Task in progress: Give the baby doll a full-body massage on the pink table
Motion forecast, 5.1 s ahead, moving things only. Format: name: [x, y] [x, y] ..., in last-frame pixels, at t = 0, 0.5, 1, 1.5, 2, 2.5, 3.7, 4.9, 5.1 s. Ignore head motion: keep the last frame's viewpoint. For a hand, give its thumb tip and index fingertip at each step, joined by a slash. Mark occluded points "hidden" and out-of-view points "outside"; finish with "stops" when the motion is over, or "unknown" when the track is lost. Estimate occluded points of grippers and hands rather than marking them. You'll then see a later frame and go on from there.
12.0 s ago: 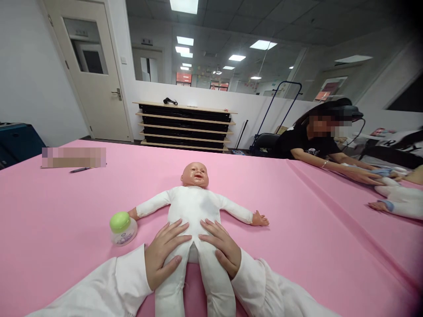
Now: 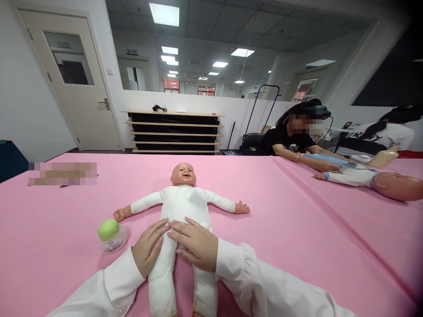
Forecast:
left hand: [161, 237]/[171, 227] [163, 236]/[172, 228] [182, 164]/[176, 157] [186, 168]/[182, 162] [183, 169]/[180, 163] [183, 169]/[181, 163] [180, 168]/[181, 163] [184, 169]/[182, 163] [184, 168]/[181, 163]
right hand: [177, 253]/[167, 235] [186, 246]/[171, 240] [195, 159]/[199, 154] [190, 167]/[189, 163] [188, 169]/[188, 162] [189, 168]/[188, 163] [193, 169]/[189, 163] [189, 170]/[189, 163] [192, 168]/[189, 163]

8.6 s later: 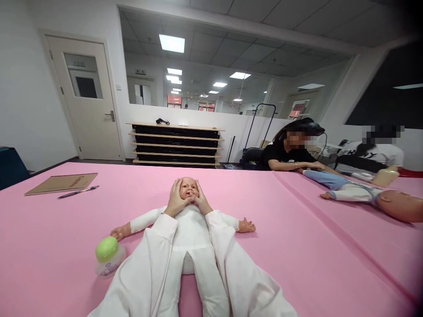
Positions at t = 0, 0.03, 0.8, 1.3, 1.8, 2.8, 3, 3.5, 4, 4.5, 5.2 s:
left hand: [193, 196]/[183, 178] [193, 197]/[183, 179] [187, 193]/[183, 179] [191, 197]/[182, 180] [189, 194]/[181, 180] [189, 196]/[182, 180] [186, 192]/[182, 180] [189, 196]/[182, 180] [181, 189]/[182, 180] [179, 204]/[178, 193] [137, 243]/[122, 224]
right hand: [190, 193]/[196, 179] [190, 194]/[196, 179] [194, 190]/[196, 179] [190, 194]/[196, 180] [192, 192]/[196, 180] [191, 193]/[196, 180] [195, 188]/[196, 180] [191, 194]/[196, 180] [193, 191]/[196, 181] [197, 207]/[196, 198] [176, 241]/[156, 250]

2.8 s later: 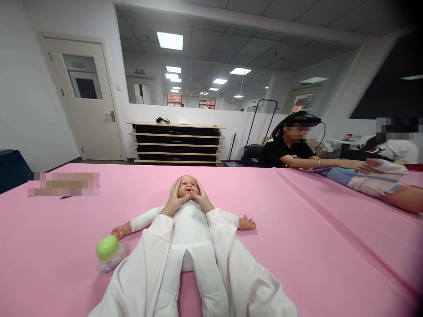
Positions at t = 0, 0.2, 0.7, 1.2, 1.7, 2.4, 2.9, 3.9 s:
small clear bottle with green cap: [110, 254] [110, 254] [110, 254] [110, 254] [110, 254] [110, 254] [127, 248] [128, 248]
left hand: [189, 194]/[181, 179] [185, 190]/[181, 179] [188, 194]/[181, 178] [180, 188]/[181, 179] [179, 202]/[177, 192] [136, 241]/[121, 223] [135, 246]/[126, 225] [135, 244]/[129, 225]
right hand: [190, 191]/[195, 178] [194, 187]/[195, 178] [190, 192]/[195, 178] [192, 189]/[195, 179] [196, 206]/[196, 196] [174, 239]/[155, 249] [177, 232]/[154, 247] [177, 231]/[152, 245]

